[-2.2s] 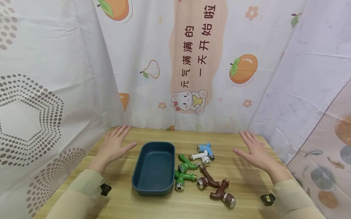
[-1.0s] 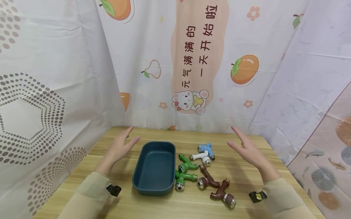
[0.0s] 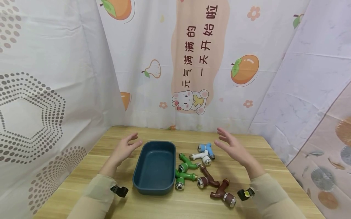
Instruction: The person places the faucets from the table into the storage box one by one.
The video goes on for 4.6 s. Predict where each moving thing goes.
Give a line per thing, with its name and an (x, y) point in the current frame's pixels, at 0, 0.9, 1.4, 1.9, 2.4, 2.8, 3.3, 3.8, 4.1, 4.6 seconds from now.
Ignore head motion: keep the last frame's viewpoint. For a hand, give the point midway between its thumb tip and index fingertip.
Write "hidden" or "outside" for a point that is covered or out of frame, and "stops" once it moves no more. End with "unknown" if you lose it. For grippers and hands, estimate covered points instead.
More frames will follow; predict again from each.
left hand: (137, 138) (140, 152) stops
right hand: (216, 136) (205, 138) (198, 142) (189, 145) (185, 145) (183, 146) (183, 146) (185, 145) (187, 142) (193, 139)

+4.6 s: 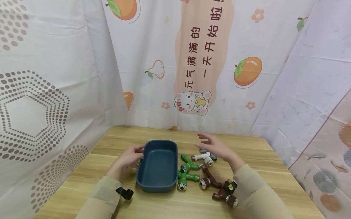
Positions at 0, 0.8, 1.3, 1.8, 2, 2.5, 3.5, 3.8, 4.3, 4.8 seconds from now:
right hand: (196, 140) (205, 142) (206, 148) (206, 154) (206, 156) (206, 161) (205, 163) (205, 164) (207, 164) (209, 162)

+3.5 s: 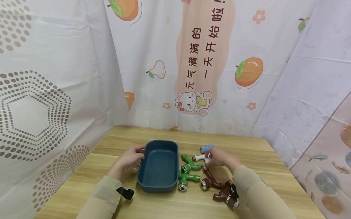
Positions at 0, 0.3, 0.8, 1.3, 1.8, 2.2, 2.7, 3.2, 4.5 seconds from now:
white faucet: (204, 157) (204, 157) (204, 157) (205, 156) (206, 151) (208, 146) (207, 145) (203, 144) (186, 141)
right hand: (206, 164) (206, 164) (208, 164) (210, 162) (210, 158) (212, 154) (211, 153) (207, 150) (188, 148)

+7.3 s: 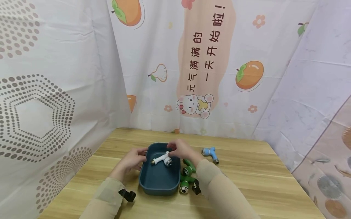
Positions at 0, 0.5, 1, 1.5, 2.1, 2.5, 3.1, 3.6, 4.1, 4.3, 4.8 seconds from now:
right hand: (166, 153) (174, 150) (185, 148) (195, 149) (206, 149) (213, 150) (220, 153) (225, 158) (227, 165) (227, 168) (227, 175)

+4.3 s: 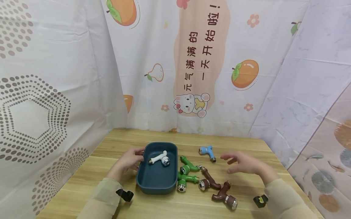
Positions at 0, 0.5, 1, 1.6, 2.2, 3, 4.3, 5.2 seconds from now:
brown faucet: (224, 195) (224, 195) (224, 195) (224, 195) (224, 195) (224, 196) (226, 191) (227, 176)
right hand: (224, 166) (224, 172) (224, 178) (225, 184) (226, 188) (228, 190) (230, 187) (229, 174)

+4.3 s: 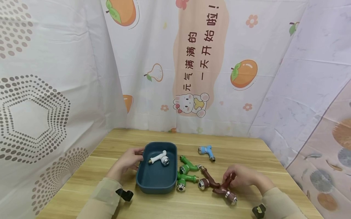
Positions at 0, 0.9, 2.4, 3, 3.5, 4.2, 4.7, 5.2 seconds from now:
brown faucet: (225, 190) (226, 175) (221, 165) (215, 161) (210, 157) (201, 152) (195, 150) (188, 149)
right hand: (229, 186) (229, 173) (226, 163) (220, 159) (215, 155) (206, 150) (200, 149) (193, 147)

